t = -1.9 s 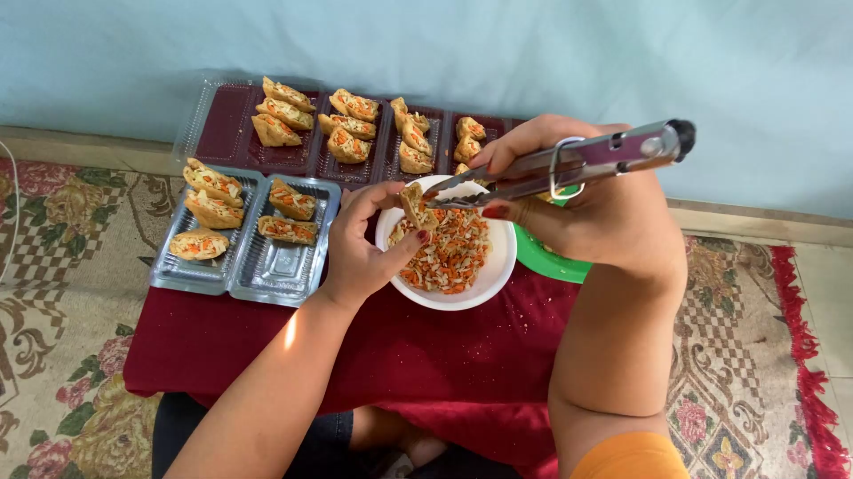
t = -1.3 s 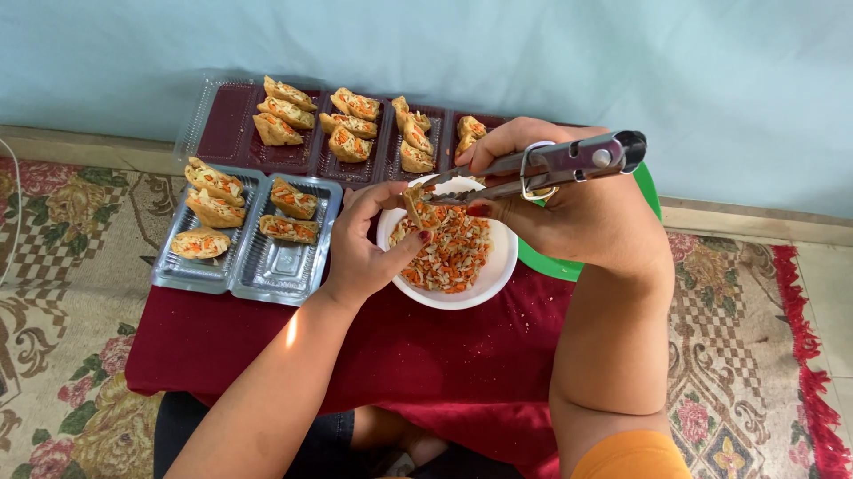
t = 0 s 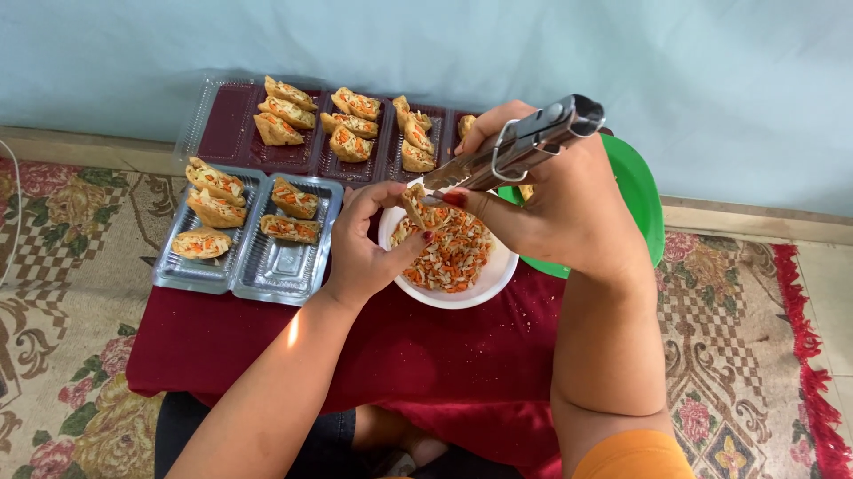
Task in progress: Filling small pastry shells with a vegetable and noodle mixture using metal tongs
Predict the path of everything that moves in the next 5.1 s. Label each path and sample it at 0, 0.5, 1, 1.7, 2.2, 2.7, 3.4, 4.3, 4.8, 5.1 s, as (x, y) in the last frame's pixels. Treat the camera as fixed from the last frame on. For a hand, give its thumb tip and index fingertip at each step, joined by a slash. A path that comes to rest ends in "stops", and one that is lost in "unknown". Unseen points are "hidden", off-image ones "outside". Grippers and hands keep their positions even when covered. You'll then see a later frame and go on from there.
metal tongs: (507, 150) (505, 142) (474, 145) (492, 142) (519, 133) (545, 120) (517, 113) (463, 184) (518, 162) (571, 138)
fried pastry shell: (418, 209) (416, 207) (412, 206) (415, 203) (414, 201) (413, 201) (409, 199) (403, 192) (408, 195) (417, 204)
left hand: (423, 234)/(402, 191) (424, 233)/(400, 192) (422, 229)/(394, 190) (420, 227)/(395, 187) (421, 227)/(394, 187) (417, 230)/(393, 186) (416, 230)/(392, 184) (406, 220)/(383, 178) (411, 222)/(390, 179) (424, 229)/(397, 186)
right hand: (451, 190)/(472, 180) (450, 179)/(465, 174) (423, 179)/(444, 169) (437, 178)/(457, 163) (458, 166)/(485, 153) (487, 162)/(509, 123) (501, 132)/(512, 93) (469, 213)/(438, 198) (487, 198)/(479, 176) (497, 184)/(519, 144)

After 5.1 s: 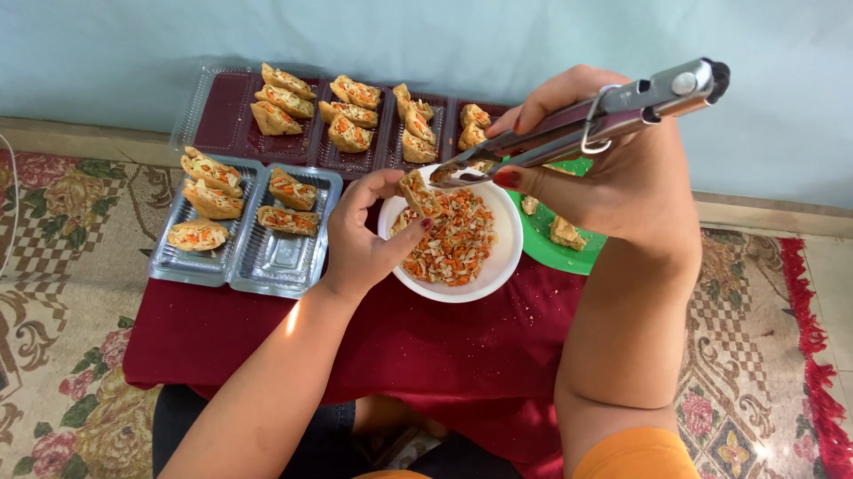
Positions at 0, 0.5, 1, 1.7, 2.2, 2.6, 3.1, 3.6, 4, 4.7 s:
metal tongs: (580, 125) (532, 134) (516, 140) (516, 133) (507, 142) (501, 114) (491, 116) (488, 122) (488, 123) (513, 111)
right hand: (501, 173)/(524, 131) (474, 173)/(481, 138) (467, 178)/(468, 145) (463, 171)/(469, 148) (455, 179)/(462, 158) (441, 151)/(481, 119) (438, 153)/(469, 127) (433, 164)/(467, 134) (437, 166)/(466, 132) (446, 148)/(491, 125)

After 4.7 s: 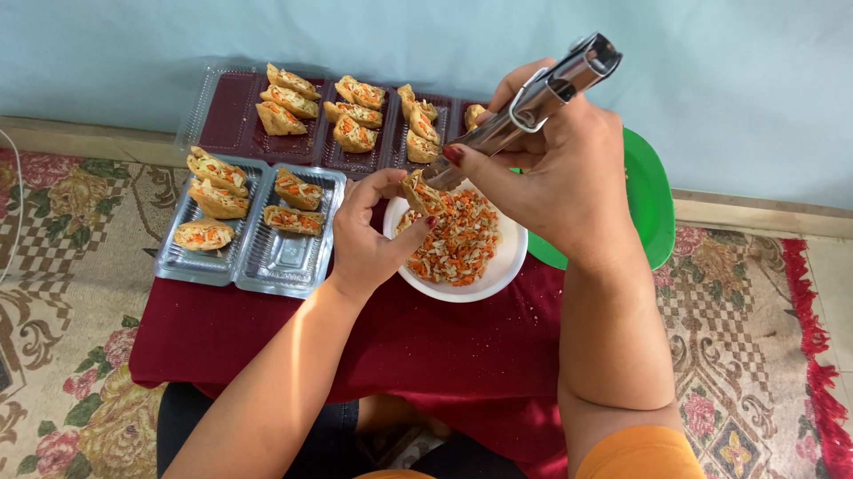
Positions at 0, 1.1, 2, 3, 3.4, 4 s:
metal tongs: (522, 112) (523, 164) (533, 165) (518, 164) (506, 163) (530, 150)
right hand: (455, 148)/(501, 125) (473, 221)/(479, 174) (486, 214)/(485, 177) (475, 191)/(473, 155) (473, 189)/(466, 157) (477, 184)/(488, 141)

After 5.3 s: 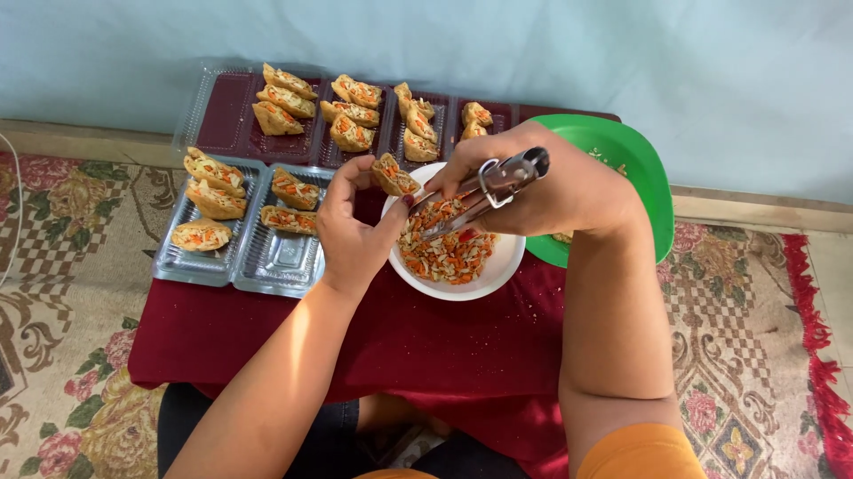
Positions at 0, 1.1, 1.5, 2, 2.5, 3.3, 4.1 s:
metal tongs: (482, 190) (581, 136) (561, 140) (577, 141) (547, 207) (595, 189) (564, 187)
fried pastry shell: (395, 177) (426, 199) (426, 201) (423, 202) (427, 194) stops
left hand: (400, 202)/(374, 164) (423, 229)/(409, 180) (424, 232)/(413, 182) (427, 232)/(415, 182) (435, 221)/(409, 175) (429, 216)/(413, 159) (440, 213)/(413, 171)
right hand: (473, 223)/(445, 197) (511, 184)/(537, 138) (501, 179)/(517, 134) (497, 181)/(534, 117) (510, 237)/(533, 195) (542, 197)/(590, 162) (509, 198)/(544, 169)

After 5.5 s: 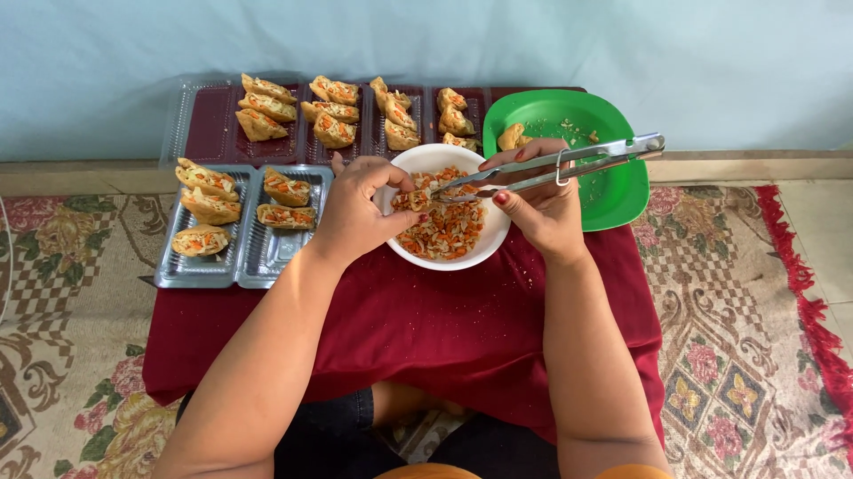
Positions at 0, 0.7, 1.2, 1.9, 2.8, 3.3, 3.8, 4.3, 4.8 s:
metal tongs: (546, 166) (551, 169) (538, 174) (561, 165) (583, 164) (554, 159) (574, 156) (565, 165) (559, 169)
fried pastry shell: (412, 201) (413, 205) (413, 204) (417, 202) (430, 196) (428, 194) (423, 198) (410, 202) (410, 201)
right hand: (494, 193)/(522, 157) (497, 197)/(521, 163) (482, 197)/(508, 163) (509, 188)/(536, 154) (531, 178)/(565, 148) (504, 177)/(531, 148) (527, 168)/(558, 139) (514, 179)/(543, 148) (507, 185)/(540, 150)

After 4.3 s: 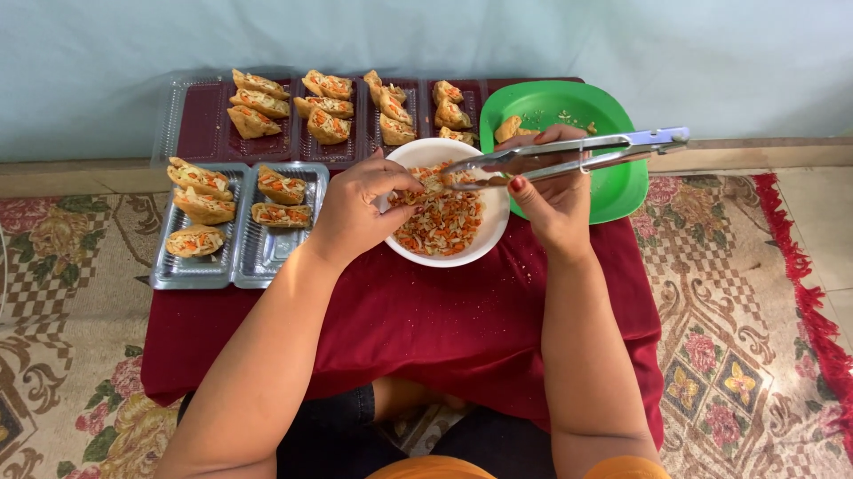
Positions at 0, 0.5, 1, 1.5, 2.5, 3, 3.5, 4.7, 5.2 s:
metal tongs: (564, 156) (559, 160) (555, 161) (564, 145) (541, 180) (571, 173) (522, 183) (554, 178) (556, 173)
fried pastry shell: (408, 196) (408, 195) (418, 188) (413, 188) (408, 165) (415, 173) stops
left hand: (420, 204)/(420, 189) (419, 202)/(422, 189) (415, 200)/(418, 173) (415, 196)/(417, 179) (404, 179)/(399, 155) (403, 188)/(402, 162) (404, 184)/(396, 166) (403, 185)/(399, 164) (403, 188)/(402, 161)
right hand: (513, 171)/(542, 139) (506, 178)/(539, 141) (506, 181)/(534, 144) (525, 153)/(551, 132) (480, 189)/(503, 165) (512, 189)/(541, 153) (478, 212)/(484, 182) (503, 175)/(525, 158) (512, 178)/(530, 154)

